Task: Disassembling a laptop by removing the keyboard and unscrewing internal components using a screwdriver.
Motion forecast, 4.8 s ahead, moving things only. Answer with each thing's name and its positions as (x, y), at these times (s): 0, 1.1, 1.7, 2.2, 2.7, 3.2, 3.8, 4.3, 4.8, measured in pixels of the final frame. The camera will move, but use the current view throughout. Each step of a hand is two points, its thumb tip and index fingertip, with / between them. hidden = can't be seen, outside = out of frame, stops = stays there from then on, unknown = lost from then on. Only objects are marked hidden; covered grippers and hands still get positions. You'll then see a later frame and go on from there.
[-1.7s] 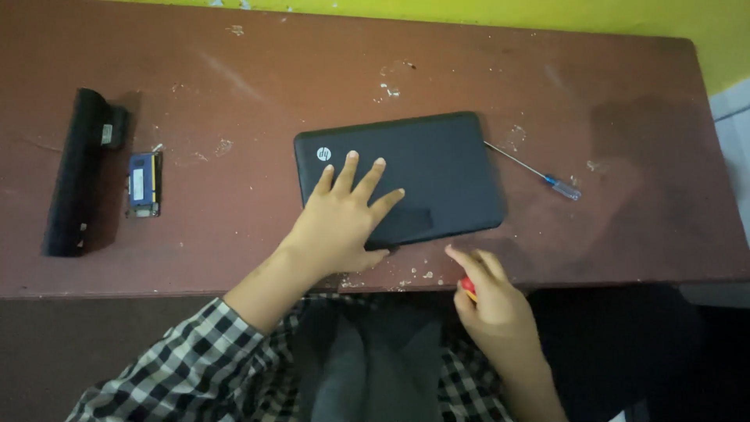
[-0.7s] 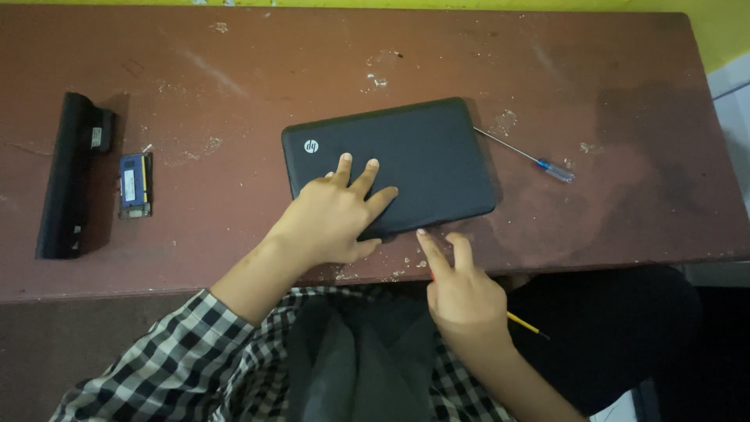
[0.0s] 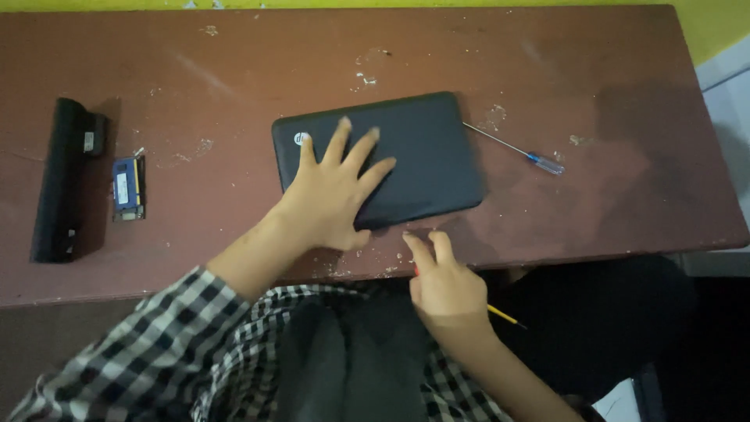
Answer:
black HP laptop: (377, 164) (378, 168) (366, 119) (355, 137) stops
laptop keyboard: hidden (367, 159) (367, 159) (367, 159) (367, 159) (363, 184) stops
yellow screwdriver with red cap: (489, 307) (471, 280) (468, 271) (514, 204) (502, 197) (492, 192) (494, 186) (487, 181) (480, 176)
left hand: (360, 240)/(391, 161) (355, 182)/(390, 140) unknown
right hand: (424, 279)/(410, 239) (409, 246)/(403, 230) (415, 234)/(403, 239) (504, 228)/(487, 178) (496, 220)/(507, 226) (481, 215)/(485, 210) (450, 229)/(480, 207) (417, 219)/(444, 136) (424, 182)/(442, 137)

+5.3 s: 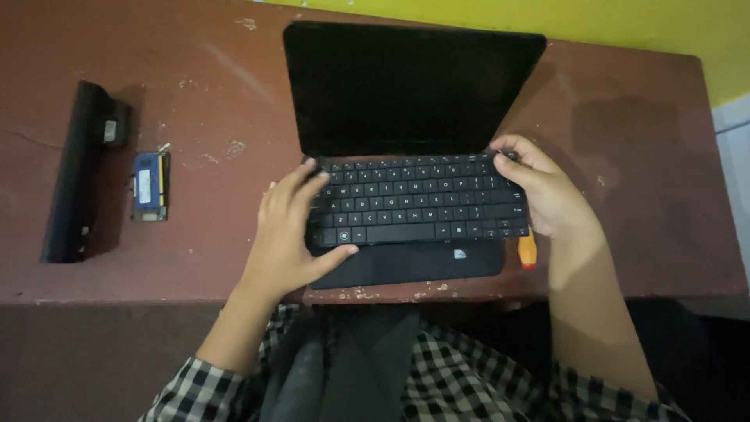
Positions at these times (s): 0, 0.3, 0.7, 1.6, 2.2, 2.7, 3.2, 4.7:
laptop keyboard: (416, 200) (415, 197) (406, 192) (406, 187) (408, 183) (404, 189) (420, 186) (641, 169)
left hand: (356, 252)/(327, 174) (358, 255)/(342, 196) (350, 231)/(346, 218) (354, 225)/(344, 220) (357, 220)/(347, 222) (338, 202)/(310, 168) (327, 198)/(304, 174) (348, 223)/(312, 161)
right hand: (495, 164)/(489, 150) (527, 191)/(542, 168) (512, 211)/(530, 192) (452, 278)/(477, 234) (504, 207)/(511, 201) (504, 216)/(531, 183) (518, 185)/(521, 189) (544, 228)/(538, 218)

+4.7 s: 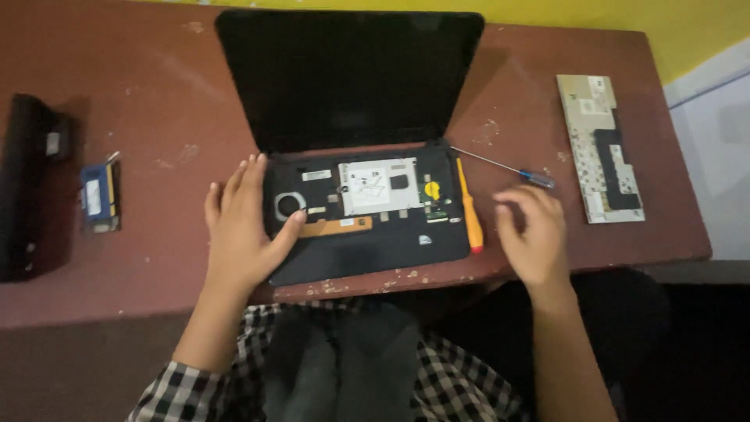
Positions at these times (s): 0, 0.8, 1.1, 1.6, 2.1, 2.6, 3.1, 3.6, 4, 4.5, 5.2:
black HP laptop: (357, 152) (368, 166) (362, 161) stops
yellow screwdriver with red cap: (468, 205) (468, 205) (474, 200) (537, 164) (438, 113) (428, 127) (414, 124) (398, 135) (209, 152) (199, 160) (186, 166)
left hand: (303, 217)/(261, 156) (316, 234)/(285, 186) (335, 218)/(335, 194) (349, 229)/(345, 203) (314, 211)/(281, 144) (311, 212)/(278, 143) (309, 212)/(275, 144) (306, 213)/(275, 144) (295, 220)/(276, 150) stops
right hand: (503, 207)/(496, 197) (491, 198)/(489, 180) (486, 248)/(486, 214) (593, 178)/(588, 166) (488, 112)/(505, 101) (482, 126)/(495, 112) (467, 109)/(483, 108) (472, 117)/(485, 113) (301, 150)/(313, 134) (290, 159)/(298, 140) (269, 160)/(249, 133)

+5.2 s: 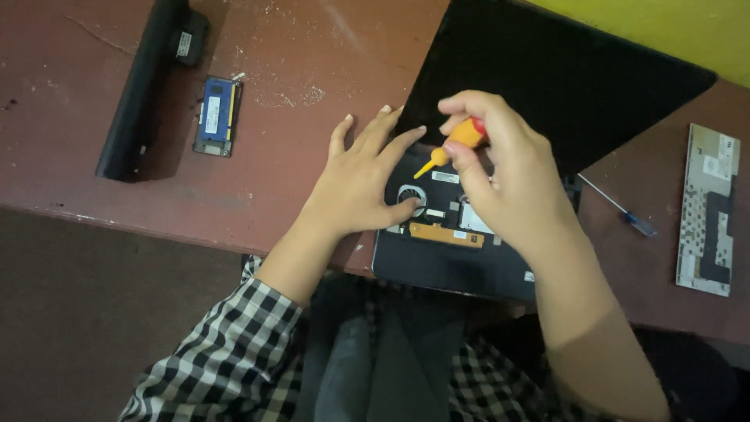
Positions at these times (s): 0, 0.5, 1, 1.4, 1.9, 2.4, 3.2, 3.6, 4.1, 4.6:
left hand: (415, 204)/(421, 130) (415, 204)/(421, 129) (415, 204)/(422, 128) (414, 205)/(423, 129) (415, 205)/(423, 131) (417, 203)/(421, 130) (400, 185)/(422, 127) (401, 185)/(416, 127) (399, 180)/(418, 125) (399, 179)/(416, 125)
right hand: (454, 146)/(445, 111) (462, 131)/(443, 104) (461, 136)/(448, 120) (463, 136)/(453, 110) (486, 142)/(458, 112) (450, 142)/(448, 133) (458, 133)/(453, 122) (458, 135)/(447, 117) (478, 145)/(450, 116) (455, 136)/(448, 123)

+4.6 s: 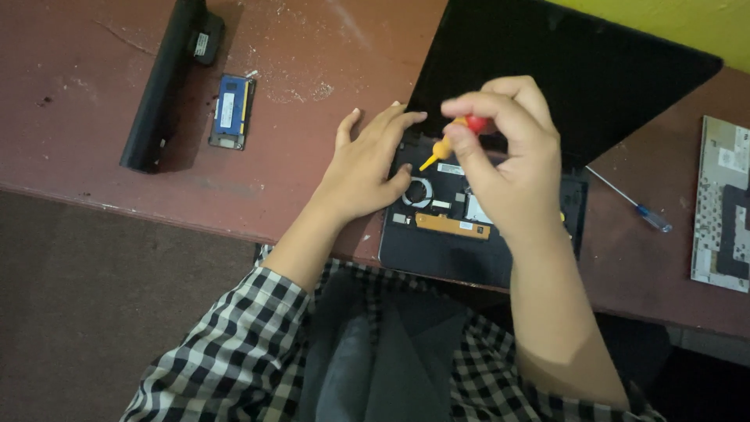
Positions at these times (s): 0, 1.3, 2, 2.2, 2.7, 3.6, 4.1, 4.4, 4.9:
yellow screwdriver with red cap: (449, 143) (462, 148) (463, 146) (461, 150) (487, 145) (539, 185) (504, 194) (494, 190) (496, 189)
left hand: (404, 170)/(421, 118) (406, 170)/(422, 118) (405, 169)/(422, 119) (406, 170)/(421, 118) (409, 172)/(425, 122) (292, 140)/(295, 131) stops
right hand: (455, 122)/(447, 109) (467, 137)/(462, 123) (490, 147)/(465, 116) (469, 138)/(457, 121) (520, 131)/(506, 105) (585, 179)/(604, 166) (533, 183)/(538, 165) (519, 180)/(524, 161) (514, 170)/(529, 160)

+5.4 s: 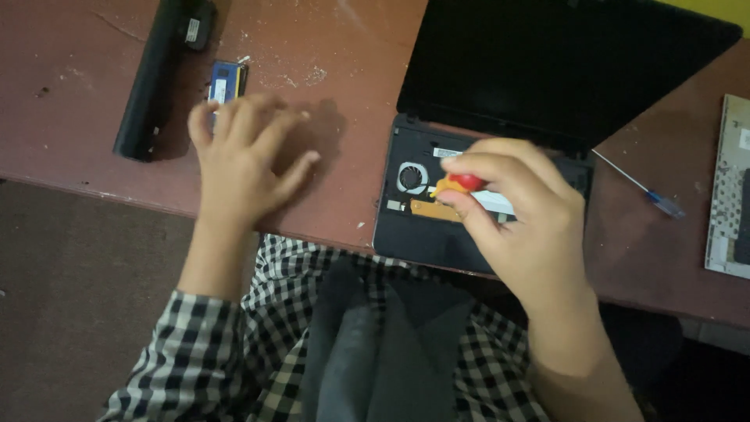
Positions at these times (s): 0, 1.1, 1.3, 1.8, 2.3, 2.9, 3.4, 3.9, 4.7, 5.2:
yellow screwdriver with red cap: (452, 186) (477, 182) (478, 182) (475, 183) (477, 184) (480, 190) (479, 179) (478, 182) (472, 185) (478, 180)
left hand: (317, 149)/(300, 109) (425, 237)/(408, 145) stops
right hand: (441, 183)/(448, 166) (486, 163)/(482, 151) (510, 166)/(490, 153) (485, 169)/(486, 155) (493, 170)/(482, 151) (478, 189)/(485, 169) (504, 168)/(488, 142) (495, 178)/(478, 157) (480, 171)/(480, 160) (514, 174)/(493, 146)

